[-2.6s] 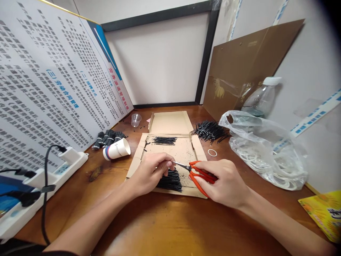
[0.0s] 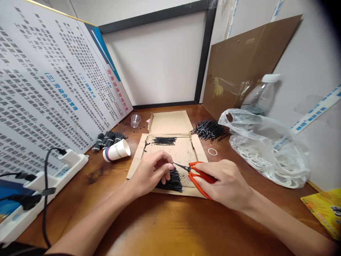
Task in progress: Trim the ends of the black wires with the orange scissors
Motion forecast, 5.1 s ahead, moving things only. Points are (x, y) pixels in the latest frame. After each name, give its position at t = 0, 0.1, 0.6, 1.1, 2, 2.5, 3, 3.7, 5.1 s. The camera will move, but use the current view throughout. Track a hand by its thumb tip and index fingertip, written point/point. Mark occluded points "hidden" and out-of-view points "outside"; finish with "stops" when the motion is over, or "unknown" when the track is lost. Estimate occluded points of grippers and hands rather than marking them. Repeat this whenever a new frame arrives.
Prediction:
orange-handled scissors: (195, 173) (195, 172) (195, 173) (195, 173) (195, 174) (195, 174) (195, 174) (195, 173) (201, 160)
left hand: (173, 165)/(171, 166) (173, 165)/(170, 166) (173, 165)/(170, 166) (173, 165)/(171, 166) (173, 164)/(170, 165) (174, 165)/(171, 166) (175, 165)/(171, 166) (175, 166)/(170, 166) (163, 154)/(164, 156)
right hand: (194, 172)/(191, 174) (194, 171)/(192, 174) (193, 173)/(190, 172) (194, 173)/(191, 173) (193, 175)/(190, 173) (193, 173)/(190, 173) (194, 174)/(191, 175) (194, 173)/(192, 175) (199, 158)/(200, 162)

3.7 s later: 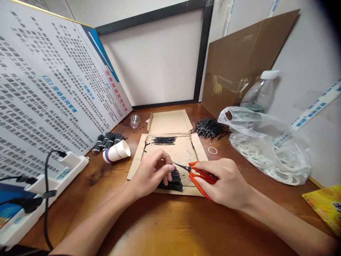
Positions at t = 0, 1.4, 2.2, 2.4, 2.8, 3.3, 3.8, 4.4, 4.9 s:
orange-handled scissors: (196, 173) (201, 159) (199, 164) (198, 168) (197, 171) (198, 170) (199, 167) (203, 155) (201, 160)
short black wire: hidden hidden (168, 158) (168, 160) (169, 161) (169, 160) (167, 160) (171, 137) hidden
left hand: (175, 165)/(170, 166) (163, 154)/(164, 156) (170, 160)/(171, 162) (172, 160)/(174, 164) (173, 161)/(175, 166) (172, 161)/(174, 165) (170, 160)/(170, 163) (168, 141)/(169, 144) (166, 165)/(167, 170)
right hand: (194, 172)/(192, 174) (199, 157)/(200, 161) (195, 164)/(197, 166) (194, 168)/(196, 170) (196, 171)/(194, 172) (196, 169)/(196, 175) (197, 166)/(197, 172) (202, 154)/(204, 160) (198, 160)/(201, 164)

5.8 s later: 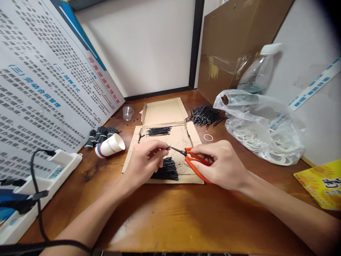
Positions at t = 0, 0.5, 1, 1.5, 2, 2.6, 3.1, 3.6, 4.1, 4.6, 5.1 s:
right hand: (188, 159)/(191, 161) (188, 159)/(189, 161) (189, 157)/(194, 163) (190, 157)/(193, 164) (190, 157)/(195, 165) (191, 158)/(194, 163) (192, 155)/(198, 164) (192, 157)/(196, 165) (193, 157)/(193, 160) stops

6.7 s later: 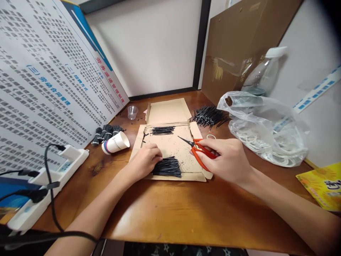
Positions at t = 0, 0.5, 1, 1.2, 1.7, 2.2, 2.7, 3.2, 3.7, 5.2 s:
orange-handled scissors: (198, 149) (196, 149) (193, 156) (193, 157) (191, 162) (191, 159) (191, 158) (191, 157) (194, 151) (195, 150)
short black wire: hidden (162, 151) (162, 150) (163, 152) (164, 154) (163, 150) (161, 149) (157, 142) (168, 126) hidden
left hand: (160, 156)/(161, 161) (158, 151)/(162, 153) (163, 152)/(167, 153) (165, 153)/(169, 156) (167, 155)/(169, 163) (164, 151)/(169, 157) (161, 148)/(167, 153) (157, 142)/(164, 143) (167, 127)/(166, 130) (166, 155)/(167, 159)
right hand: (195, 148)/(195, 150) (194, 149)/(196, 151) (192, 156)/(192, 157) (191, 157)/(189, 157) (189, 161)/(187, 162) (191, 159)/(188, 160) (192, 158)/(189, 160) (192, 156)/(190, 158) (193, 150)/(193, 152) (194, 150)/(196, 152)

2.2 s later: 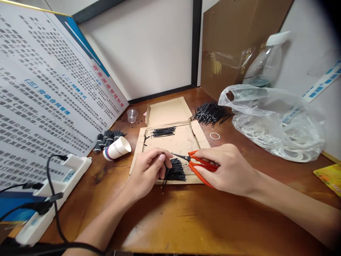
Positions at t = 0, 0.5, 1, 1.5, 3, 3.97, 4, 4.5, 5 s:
orange-handled scissors: (196, 162) (195, 161) (195, 159) (198, 153) (199, 152) (198, 158) (198, 158) (198, 156) (201, 144)
short black wire: (165, 154) (163, 154) (158, 146) (169, 127) hidden hidden hidden hidden hidden
short black wire: hidden hidden hidden hidden (168, 158) (168, 151) (168, 151) (168, 150) (169, 128)
left hand: (166, 155)/(171, 161) (163, 152)/(169, 157) (159, 146)/(165, 146) (168, 129)/(168, 132) (169, 159)/(170, 162) (175, 153)/(176, 158) (175, 153)/(176, 158) (174, 152)/(174, 157) (167, 127)/(168, 129)
right hand: (196, 162)/(193, 163) (196, 161)/(193, 162) (196, 159)/(194, 160) (197, 152)/(197, 154) (197, 152)/(200, 154) (198, 156)/(197, 161) (198, 155)/(198, 160) (198, 155)/(201, 162) (200, 143)/(204, 149)

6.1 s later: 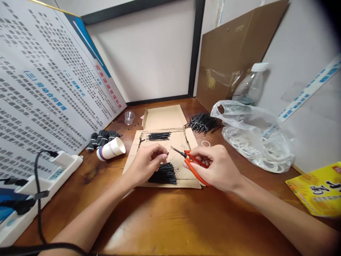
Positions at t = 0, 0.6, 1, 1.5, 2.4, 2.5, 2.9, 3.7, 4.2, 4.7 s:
right hand: (185, 161)/(191, 166) (186, 161)/(186, 161) (187, 160)/(185, 161) (191, 159)/(188, 162) (191, 159)/(190, 165) (191, 160)/(191, 164) (190, 161)/(190, 165) (190, 160)/(190, 164) (190, 159)/(191, 161) (191, 162)/(188, 163)

